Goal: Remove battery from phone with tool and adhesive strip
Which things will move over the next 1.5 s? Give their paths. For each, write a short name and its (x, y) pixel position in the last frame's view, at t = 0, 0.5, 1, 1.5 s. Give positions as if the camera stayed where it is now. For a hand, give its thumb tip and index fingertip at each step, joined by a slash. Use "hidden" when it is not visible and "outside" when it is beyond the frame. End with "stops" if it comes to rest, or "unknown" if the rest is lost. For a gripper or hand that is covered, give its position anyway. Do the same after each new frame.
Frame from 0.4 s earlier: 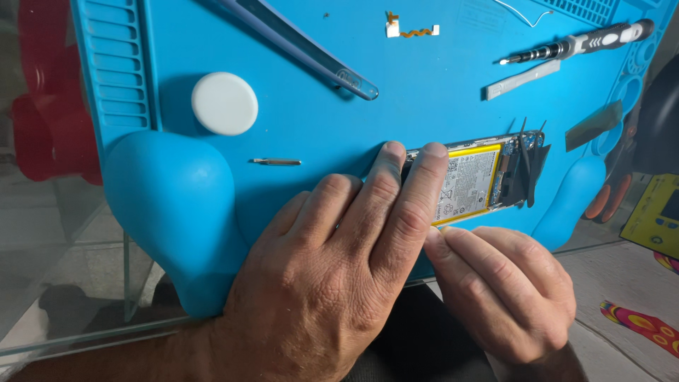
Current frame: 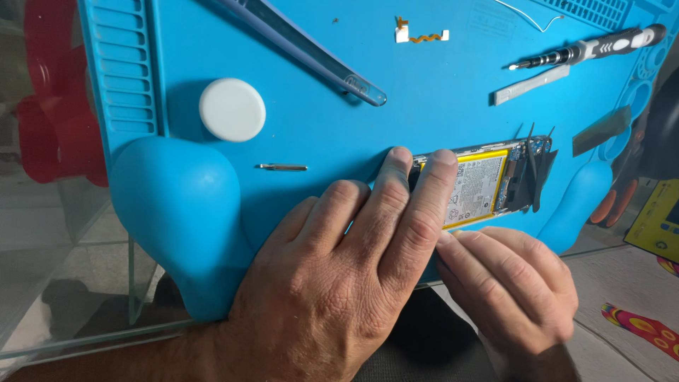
thin black pry tool: hidden (431, 285) (417, 278) (437, 287)
right hand: (443, 251)/(446, 241) (436, 267)/(430, 253) (417, 260)/(426, 256) (413, 252)/(427, 254)

